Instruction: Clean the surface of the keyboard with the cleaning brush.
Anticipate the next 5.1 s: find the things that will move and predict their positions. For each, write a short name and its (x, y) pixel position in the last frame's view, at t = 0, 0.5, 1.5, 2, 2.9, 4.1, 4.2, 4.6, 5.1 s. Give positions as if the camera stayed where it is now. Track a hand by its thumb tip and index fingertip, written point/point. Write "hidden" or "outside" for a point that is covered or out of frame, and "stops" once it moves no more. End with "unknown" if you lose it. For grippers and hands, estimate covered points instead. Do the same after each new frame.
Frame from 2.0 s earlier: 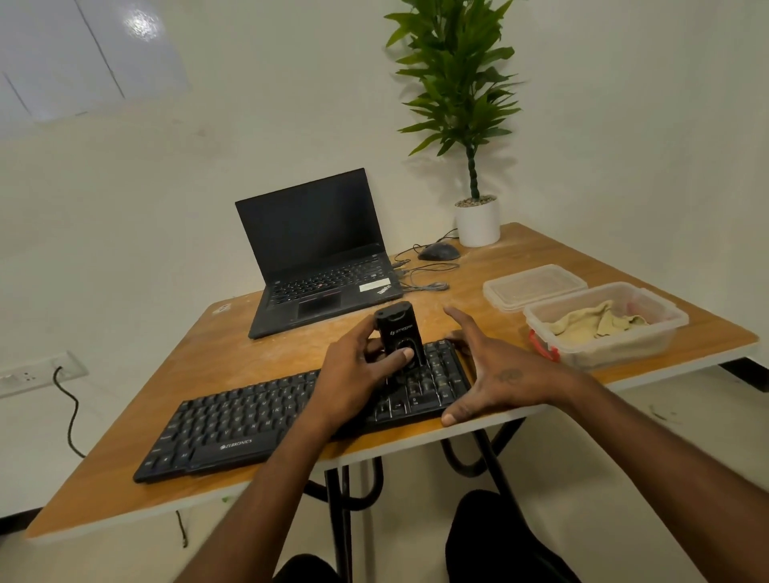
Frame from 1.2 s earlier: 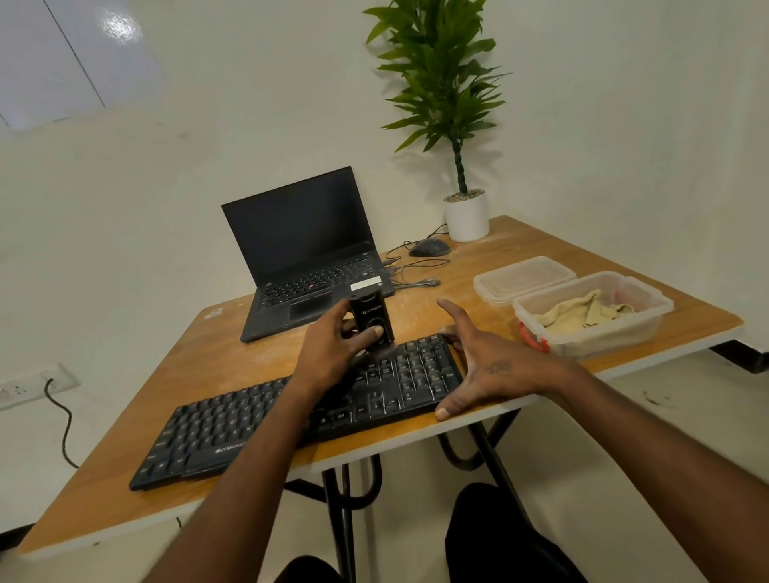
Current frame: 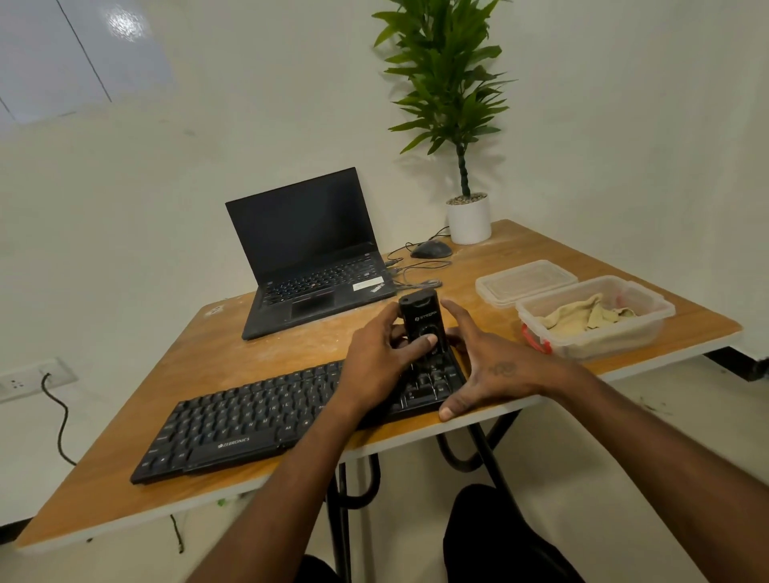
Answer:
black cleaning brush: (423, 326) (417, 319) (432, 344) (396, 327) (376, 328) (395, 340) (394, 352) (381, 321) (385, 353)
left hand: (429, 336)/(416, 296) (426, 329)/(409, 293) (435, 359)/(425, 316) (402, 340)/(389, 306) (380, 338)/(372, 305) (398, 352)/(389, 311) (396, 369)/(387, 325) (389, 330)/(375, 300) (392, 373)/(383, 331)
right hand: (440, 414)/(444, 296) (444, 418)/(440, 295) (448, 412)/(446, 294) (451, 416)/(441, 300) (440, 416)/(427, 326) stops

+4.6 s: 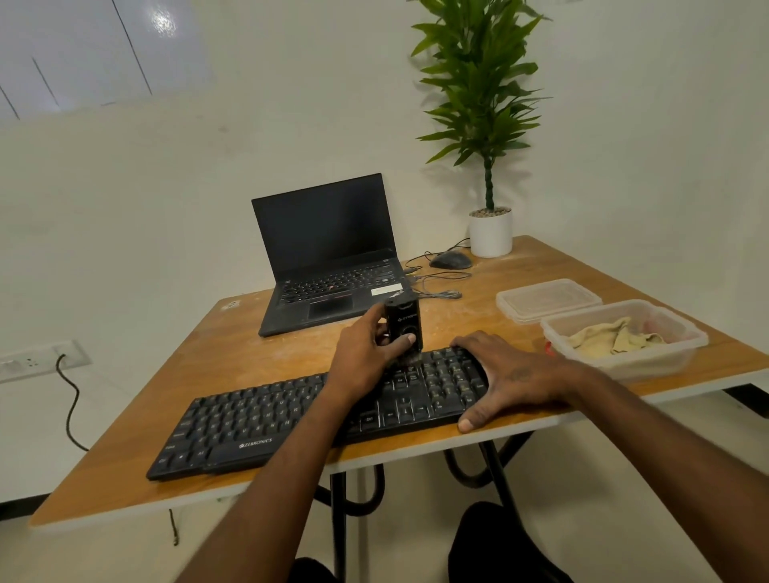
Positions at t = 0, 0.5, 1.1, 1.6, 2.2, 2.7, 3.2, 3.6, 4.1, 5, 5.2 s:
black cleaning brush: (404, 328) (410, 361) (408, 367) (400, 336) (402, 349) (395, 361) (393, 353) (392, 363) (388, 358) (383, 332) (381, 349)
left hand: (411, 337)/(398, 306) (416, 382)/(408, 339) (412, 384)/(406, 340) (407, 345)/(399, 311) (407, 361)/(399, 323) (400, 373)/(392, 330) (401, 365)/(392, 326) (398, 377)/(391, 332) (388, 374)/(382, 337) (387, 343)/(377, 314) (385, 359)/(377, 326)

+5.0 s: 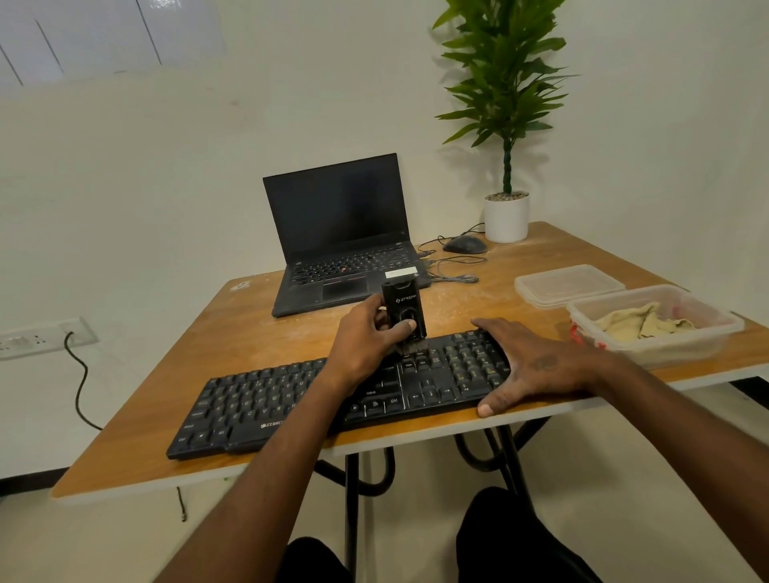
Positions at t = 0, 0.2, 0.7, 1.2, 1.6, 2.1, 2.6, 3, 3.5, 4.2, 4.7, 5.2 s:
black cleaning brush: (405, 313) (404, 329) (389, 315) (396, 334) (399, 331) (394, 315) (383, 310) (381, 306) (375, 308) (376, 322) (362, 353) (368, 349)
left hand: (410, 323)/(398, 294) (409, 339)/(400, 305) (397, 324)/(382, 288) (402, 347)/(390, 306) (405, 346)/(394, 305) (397, 323)/(394, 298) (386, 303)/(368, 280) (381, 316)/(375, 283) (362, 320)/(359, 285) (223, 470)/(228, 361) stops
right hand: (483, 410)/(468, 319) (484, 410)/(469, 319) (482, 411)/(468, 321) (482, 410)/(467, 323) (483, 412)/(467, 321) (398, 304)/(392, 292) (383, 309)/(373, 305) (380, 310)/(372, 315) (370, 319)/(368, 314) (374, 340)/(367, 306) (363, 374)/(348, 337) (370, 374)/(353, 334)

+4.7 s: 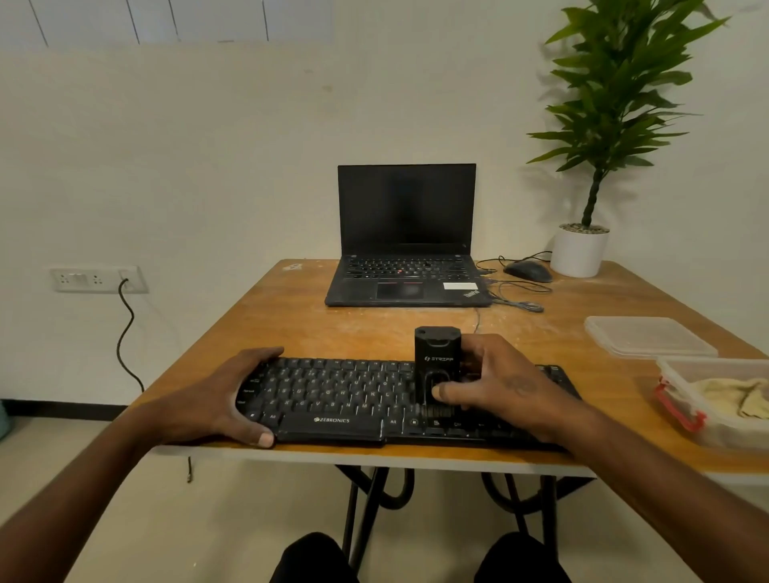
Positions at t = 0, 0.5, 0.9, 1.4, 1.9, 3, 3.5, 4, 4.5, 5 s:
black cleaning brush: (437, 367) (443, 364) (425, 334) (401, 357) (419, 379) (480, 348) (458, 342) (447, 343) (443, 343) (434, 340)
right hand: (434, 389)/(425, 347) (440, 391)/(429, 344) (420, 349)/(417, 312) (397, 380)/(389, 340) (416, 407)/(405, 364) (476, 369)/(470, 329) (455, 356)/(450, 318) (447, 361)/(436, 325) (444, 360)/(434, 325) (430, 358)/(425, 317)

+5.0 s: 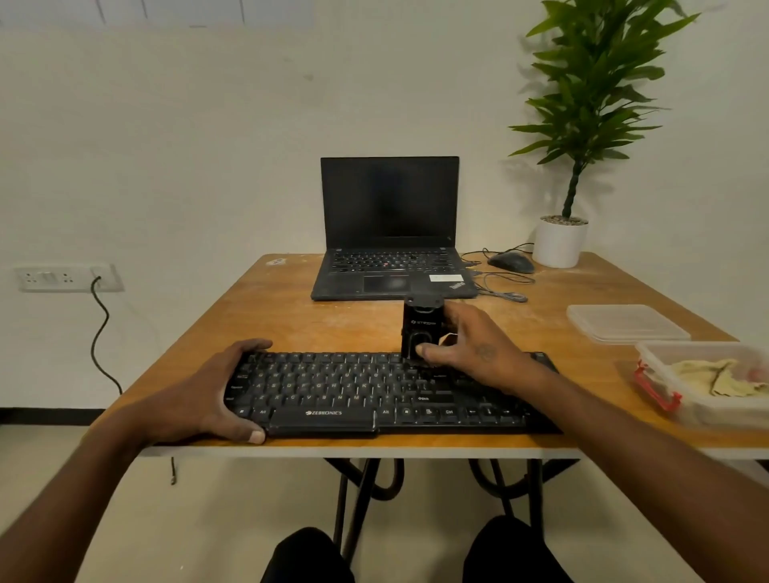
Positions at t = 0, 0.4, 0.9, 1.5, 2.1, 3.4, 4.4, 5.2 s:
black cleaning brush: (422, 331) (399, 335) (355, 365) (318, 361) (349, 337) (311, 321) (278, 324) (228, 348)
left hand: (260, 446)/(275, 344) (258, 444)/(274, 344) (259, 441)/(272, 344) (259, 439)/(272, 342) (239, 440)/(260, 340) (243, 435)/(257, 342) stops
right hand: (418, 348)/(413, 308) (395, 357)/(389, 318) (352, 391)/(340, 346) (311, 382)/(303, 341) (342, 359)/(335, 322) (300, 343)/(298, 307) (268, 345)/(267, 306) (219, 369)/(214, 332)

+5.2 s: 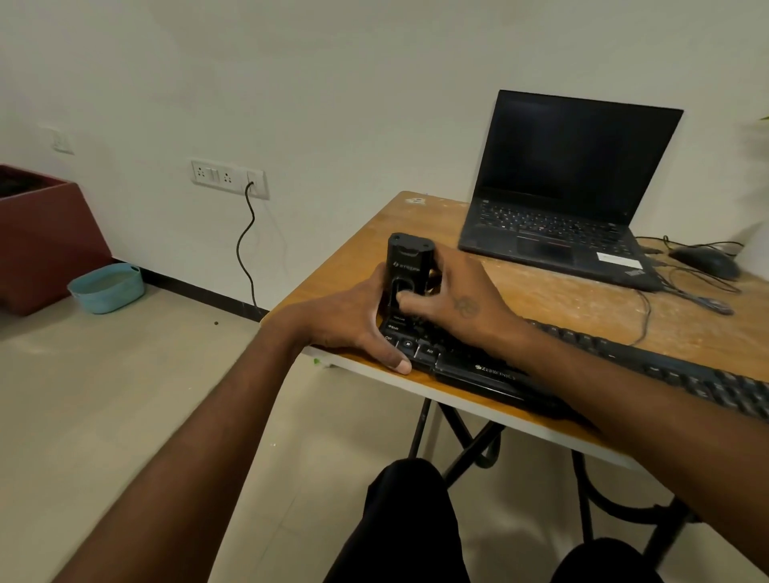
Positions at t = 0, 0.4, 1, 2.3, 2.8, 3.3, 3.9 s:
black cleaning brush: (408, 278) (434, 255) (424, 255) (400, 317) (431, 258) (439, 262) (441, 271)
left hand: (405, 368)/(417, 276) (398, 368)/(412, 261) (404, 370)/(415, 262) (380, 367)/(405, 267) (378, 363)/(405, 269) (380, 363)/(407, 270) (382, 366)/(411, 277)
right hand: (397, 296)/(398, 257) (420, 276)/(423, 238) (408, 272)/(413, 238) (390, 337)/(383, 291) (417, 274)/(422, 242) (429, 280)/(430, 243) (435, 289)/(433, 250)

